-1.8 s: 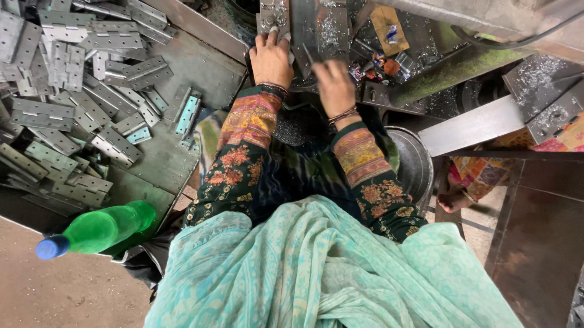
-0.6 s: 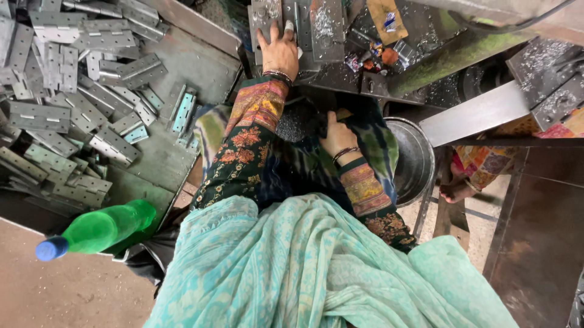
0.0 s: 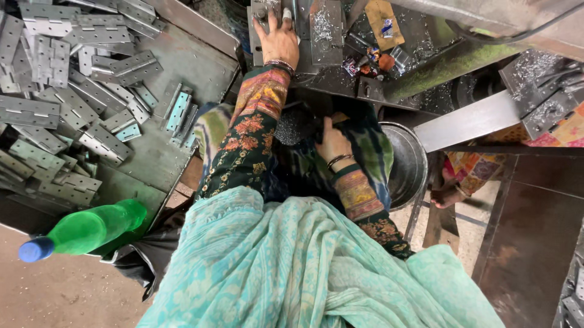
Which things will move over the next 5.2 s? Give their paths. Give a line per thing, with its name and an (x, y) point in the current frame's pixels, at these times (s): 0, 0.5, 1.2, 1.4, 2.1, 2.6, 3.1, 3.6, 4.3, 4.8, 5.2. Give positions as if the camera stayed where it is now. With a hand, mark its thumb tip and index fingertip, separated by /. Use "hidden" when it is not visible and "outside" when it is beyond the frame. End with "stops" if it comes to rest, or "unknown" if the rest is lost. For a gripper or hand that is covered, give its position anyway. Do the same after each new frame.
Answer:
steel hinge: (300, 23) (298, 24) (217, 57) (200, 64) hidden hidden hidden hidden hidden hidden hidden
steel hinge: (178, 109) (178, 109) (178, 109) (178, 109) (163, 72) (274, 39) (296, 38) (295, 36) (295, 37) stops
left hand: (289, 41)/(289, 30) (291, 51)/(288, 45) unknown
right hand: (318, 145)/(328, 120) (317, 145)/(328, 118) (311, 138)/(320, 110) (311, 137)/(320, 109) (314, 139)/(325, 110) (314, 139)/(325, 109) (315, 140)/(326, 110) (309, 145)/(321, 117) stops

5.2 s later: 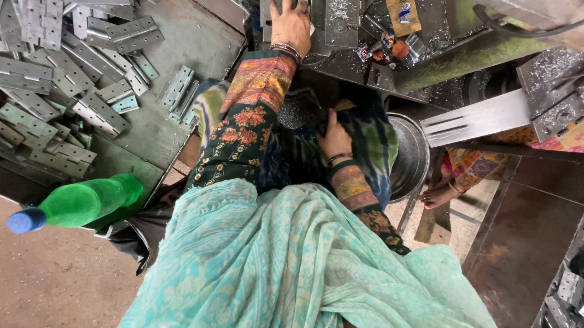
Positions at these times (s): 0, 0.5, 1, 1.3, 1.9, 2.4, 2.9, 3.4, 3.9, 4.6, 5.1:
steel hinge: (315, 15) (315, 8) (314, 9) (315, 10) (307, 13) (303, 15) (318, 36) (312, 16) (315, 15) (317, 11) (315, 5)
black machine lever handle: (321, 118) (326, 110) (321, 117) (321, 116) (318, 110) (320, 106) (321, 107) (322, 107) (323, 107) (321, 115) (320, 113)
left hand: (298, 33)/(302, 14) (302, 10)/(299, 6) (300, 26)/(300, 18) (302, 15)/(302, 4) (290, 44)/(292, 31) (293, 55)/(294, 45) (299, 33)/(303, 24) (296, 32)/(297, 10) (305, 34)/(300, 22) (301, 27)/(300, 17) (298, 15)/outside
right hand: (317, 133)/(332, 107) (323, 131)/(337, 102) (318, 132)/(332, 104) (317, 133)/(332, 106) (319, 128)/(331, 98) (318, 125)/(332, 94) (334, 81)/(348, 57) (324, 62)/(326, 44) (320, 116)/(333, 99) (317, 134)/(331, 105) (318, 131)/(331, 103)

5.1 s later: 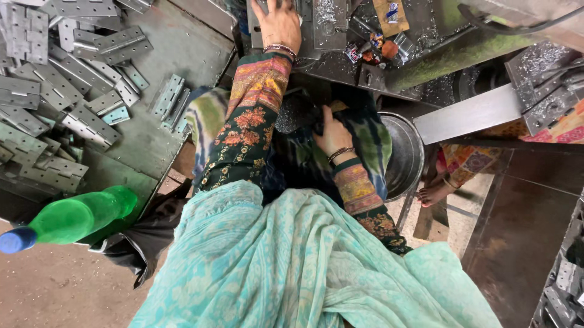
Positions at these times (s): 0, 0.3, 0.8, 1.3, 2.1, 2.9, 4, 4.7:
steel hinge: (169, 96) (169, 96) (169, 96) (169, 96) (172, 71) (294, 20) stops
right hand: (315, 135)/(326, 106) (313, 133)/(324, 105) (309, 137)/(321, 108) (310, 127)/(317, 97) (310, 127)/(319, 97) (314, 133)/(325, 101) (308, 141)/(319, 112) (307, 137)/(319, 108)

